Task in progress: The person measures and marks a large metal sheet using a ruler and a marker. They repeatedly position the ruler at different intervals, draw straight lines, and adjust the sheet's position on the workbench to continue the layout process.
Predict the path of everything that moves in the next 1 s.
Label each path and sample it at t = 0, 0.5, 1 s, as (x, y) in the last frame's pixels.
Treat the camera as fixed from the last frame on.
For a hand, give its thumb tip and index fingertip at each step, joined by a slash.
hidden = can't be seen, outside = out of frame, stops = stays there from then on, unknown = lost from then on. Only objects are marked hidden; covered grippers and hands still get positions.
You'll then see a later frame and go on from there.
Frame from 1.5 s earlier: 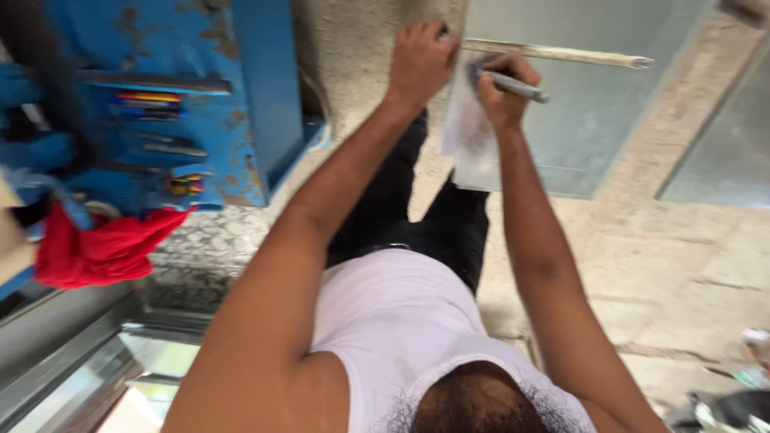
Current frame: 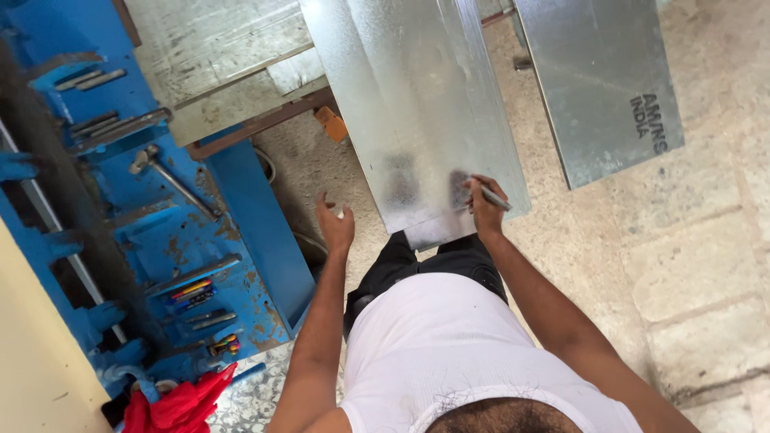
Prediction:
grey marker pen: (488, 195) (460, 171) (469, 150)
small tape measure: (339, 213) (355, 208) (339, 197)
left hand: (346, 206)/(326, 193) (356, 201)/(353, 194) (338, 193)/(334, 183)
right hand: (474, 183)/(473, 178) (452, 167)/(455, 147) (458, 147)/(456, 131)

